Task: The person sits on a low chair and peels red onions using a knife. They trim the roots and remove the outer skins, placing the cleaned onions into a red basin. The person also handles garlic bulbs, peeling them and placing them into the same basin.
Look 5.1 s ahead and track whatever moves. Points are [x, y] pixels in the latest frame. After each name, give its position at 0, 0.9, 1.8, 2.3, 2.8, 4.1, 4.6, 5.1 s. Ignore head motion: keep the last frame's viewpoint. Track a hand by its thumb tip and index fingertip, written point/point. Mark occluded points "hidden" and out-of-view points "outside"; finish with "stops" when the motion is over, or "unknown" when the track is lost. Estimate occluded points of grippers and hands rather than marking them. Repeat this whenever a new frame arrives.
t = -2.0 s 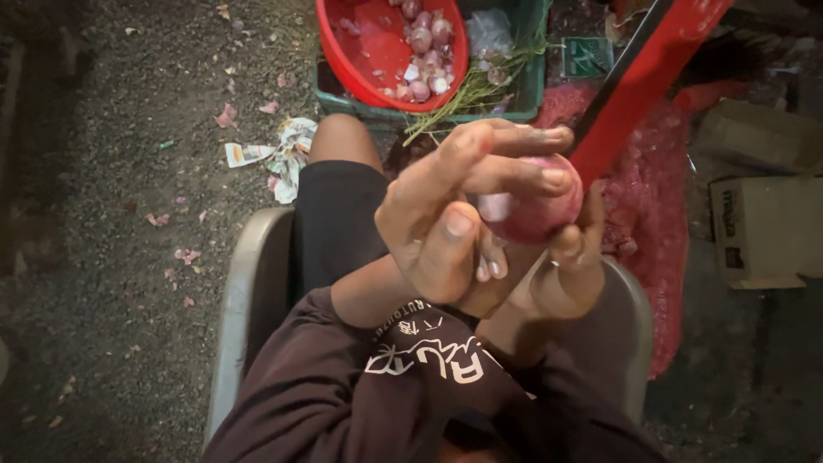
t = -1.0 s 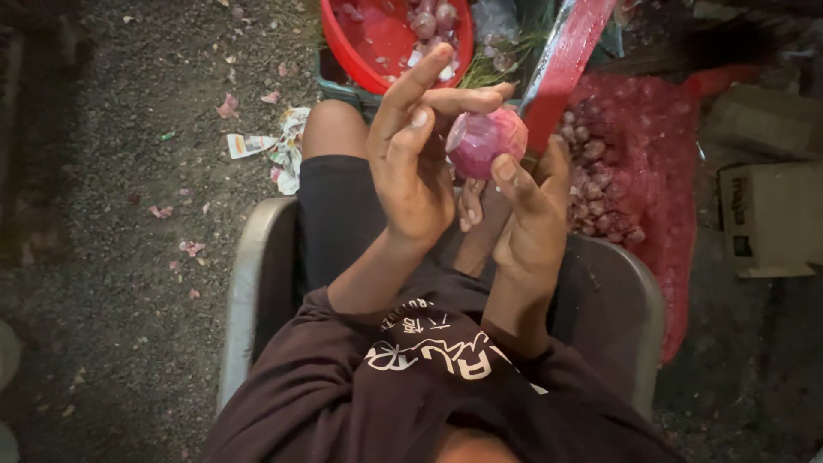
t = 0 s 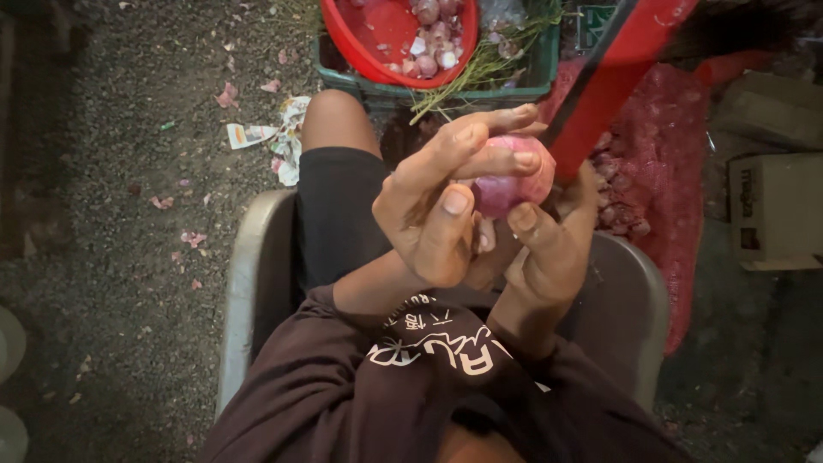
long red-bladed knife: [602, 93] [585, 93] [539, 85] [421, 126] [420, 120] [438, 105] [431, 122] [468, 43]
purple-red onion: [513, 177] [512, 142] [448, 115] [393, 90] [414, 103] [419, 118] [414, 130] [425, 73]
left hand: [451, 186]/[460, 119] [470, 133]/[470, 79] [426, 69]/[455, 48] [337, 47]/[371, 34] [376, 57]/[419, 42] [411, 78]/[418, 94] [409, 82]/[417, 81] [416, 32]/[418, 21]
right hand: [521, 207]/[533, 137] [503, 164]/[527, 113] [472, 136]/[501, 96] [450, 219]/[452, 189] [427, 175]/[437, 155] [421, 138]/[430, 118] [421, 147]/[434, 131] [442, 74]/[444, 72]

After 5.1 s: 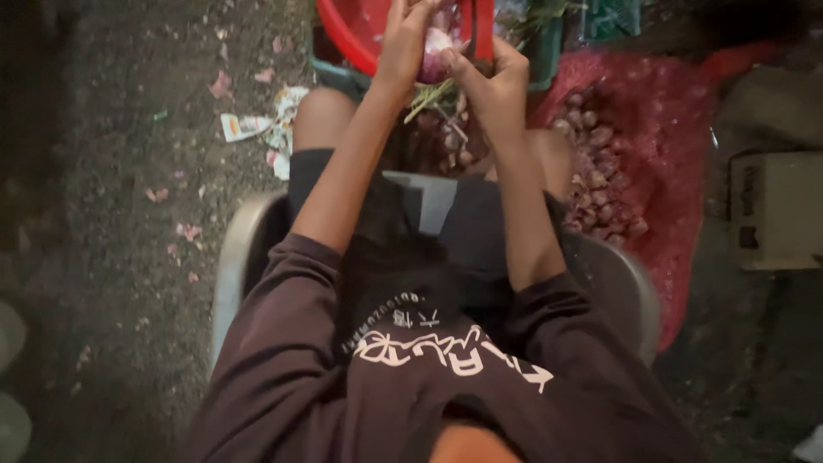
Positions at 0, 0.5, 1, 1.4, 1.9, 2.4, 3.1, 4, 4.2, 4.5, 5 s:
long red-bladed knife: [484, 26] outside outside [454, 4] [451, 6] [457, 5] outside outside outside outside [460, 1]
purple-red onion: [436, 55] [436, 46] [424, 26] [415, 28] [437, 27] [426, 50] [486, 20] [504, 25] [501, 24] [476, 33] [440, 6]
left hand: [429, 6]/outside outside outside outside outside outside/[417, 1] outside outside outside outside/[479, 5] outside
right hand: [452, 60]/[455, 58] [458, 46]/[461, 36] [469, 50]/[476, 37] [445, 41]/[454, 33] [440, 42]/[451, 38] [449, 40]/[458, 22] [503, 24]/[491, 31] [512, 30]/[508, 17] [492, 37]/[514, 20] [469, 42]/[494, 13] [457, 73]/[468, 35]

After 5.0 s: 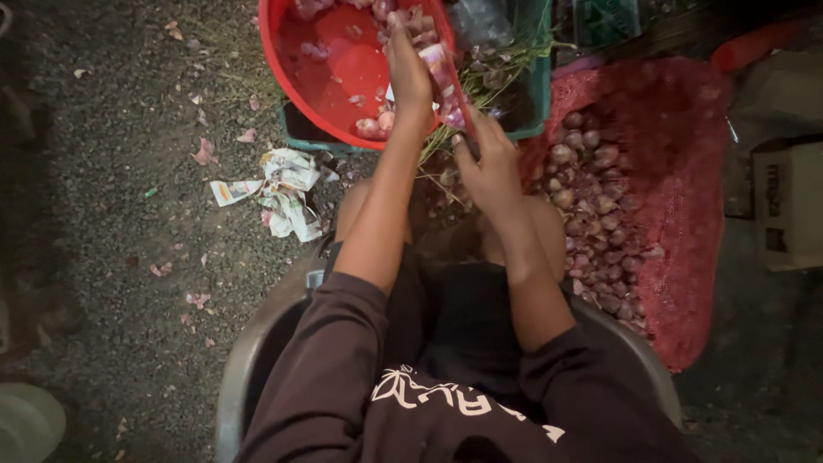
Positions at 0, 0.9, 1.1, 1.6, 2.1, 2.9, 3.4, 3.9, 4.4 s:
long red-bladed knife: [453, 71] [499, 55] [499, 39] [504, 6] outside outside outside [512, 14] [410, 42]
purple-red onion: [433, 62] [434, 64] [458, 74] [465, 91] [454, 73] [465, 62] [445, 45] [418, 47] [429, 48]
left hand: [392, 22]/[421, 17] [405, 13]/[411, 1] [451, 19]/outside [476, 32]/[490, 31] [470, 15]/[492, 34] [475, 22]/[463, 20] outside/[433, 6] [400, 2]/[419, 10] [399, 16]/[406, 20]
right hand: [459, 140]/[466, 103] [465, 108]/[492, 73] [458, 97]/[479, 65] [479, 101]/[481, 96] [492, 92]/[486, 79] [488, 76]/[498, 69] [498, 72]/[509, 70] [475, 78]/[486, 80] [435, 122]/[445, 98]

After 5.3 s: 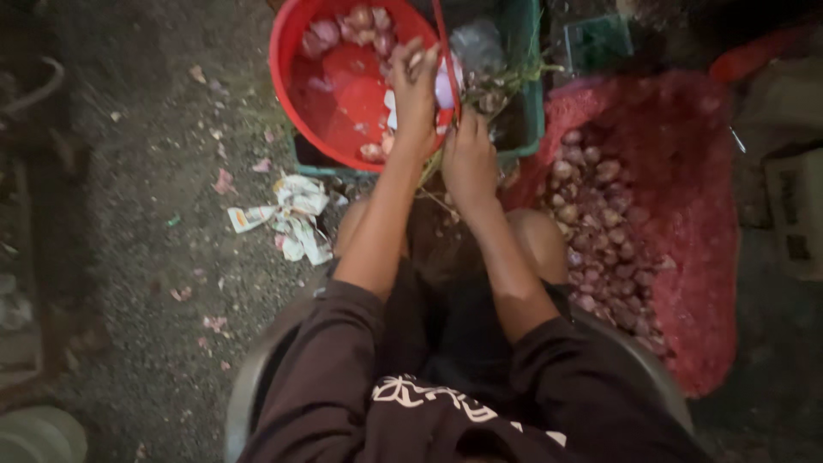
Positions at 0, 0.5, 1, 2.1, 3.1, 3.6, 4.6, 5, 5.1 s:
long red-bladed knife: [447, 58] [451, 43] [489, 56] [497, 43] [432, 4] [438, 30] [492, 27] [476, 38] [482, 43]
purple-red onion: [445, 87] [457, 91] [468, 115] hidden hidden hidden hidden hidden hidden
left hand: [432, 58]/[420, 44] [449, 63]/[425, 45] [473, 102]/[450, 32] [357, 89]/[371, 79] [372, 63]/[377, 60] [375, 59]/[376, 55] [412, 59]/[415, 63] [421, 59]/[409, 54] [422, 59]/[411, 54]
right hand: [451, 131]/[465, 108] [461, 128]/[473, 102] [474, 125]/[474, 119] [472, 17]/[466, 15] [392, 68]/[396, 66] [391, 70]/[397, 65] [446, 107]/[442, 86] [448, 93]/[444, 90] [447, 93]/[446, 91]

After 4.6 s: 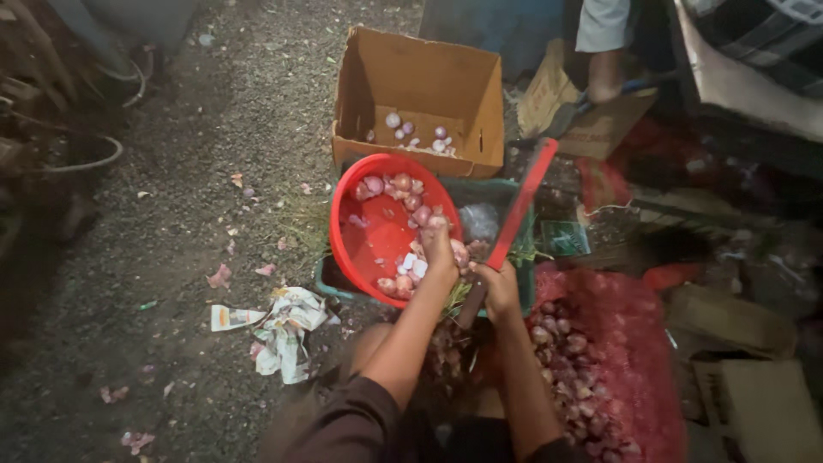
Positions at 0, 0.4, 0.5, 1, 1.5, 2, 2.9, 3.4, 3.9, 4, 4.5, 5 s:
long red-bladed knife: [514, 216] [501, 220] [505, 224] [479, 208] [448, 224] [418, 229] [434, 227] [474, 236] [492, 241] [495, 241] [453, 244] [411, 237]
pale pink onion: [457, 253] [457, 252] [458, 253] [441, 252] [419, 234] [419, 236] [435, 233] [424, 239] [454, 250] [458, 252] [425, 242] [413, 241]
left hand: [445, 222]/[445, 224] [452, 223]/[442, 217] [454, 223]/[444, 218] [432, 233]/[449, 239] [406, 216]/[413, 208] [404, 222]/[405, 213] [424, 223]/[416, 207] [411, 224]/[400, 211] [441, 236]/[448, 226] [444, 235]/[448, 226] [414, 221]/[423, 216] [393, 224]/[395, 219]
right hand: [472, 264]/[470, 248] [475, 254]/[470, 250] [474, 254]/[472, 252] [457, 262]/[464, 251] [464, 281]/[464, 265] [450, 290]/[454, 268] [451, 283]/[459, 257] [470, 273]/[476, 267] [458, 264]/[471, 250] [461, 262]/[472, 252] [454, 279]/[460, 263] [434, 295]/[441, 273]

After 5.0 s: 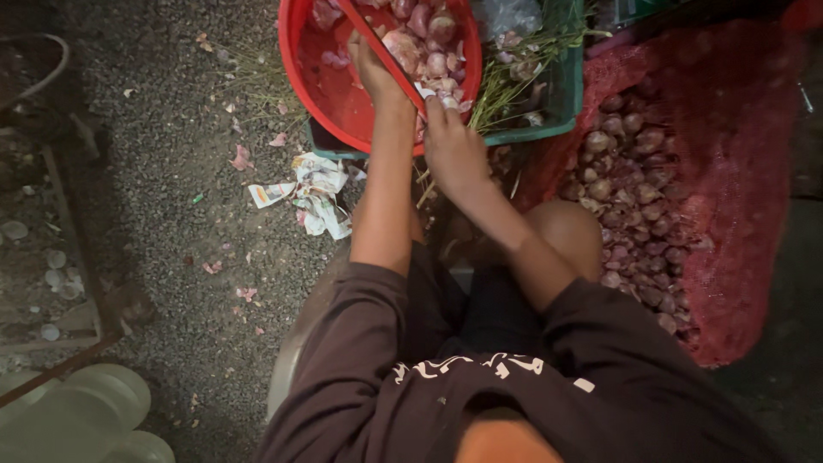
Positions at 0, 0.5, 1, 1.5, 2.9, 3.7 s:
long red-bladed knife: [383, 54] [406, 57] [399, 64] [419, 65] [477, 58] [510, 48]
pale pink onion: [400, 53] [404, 55] [406, 50] hidden [448, 59] [466, 55]
left hand: [367, 34]/[369, 26] [376, 38]/[370, 29] [374, 34]/[364, 28] [376, 35]/[365, 30] [416, 27]/[407, 33] [443, 24]/[445, 16]
right hand: [430, 130]/[434, 98] [434, 122]/[437, 86] [433, 127]/[437, 98] [436, 120]/[441, 91] [470, 101]/[477, 78] [463, 83]/[475, 68]

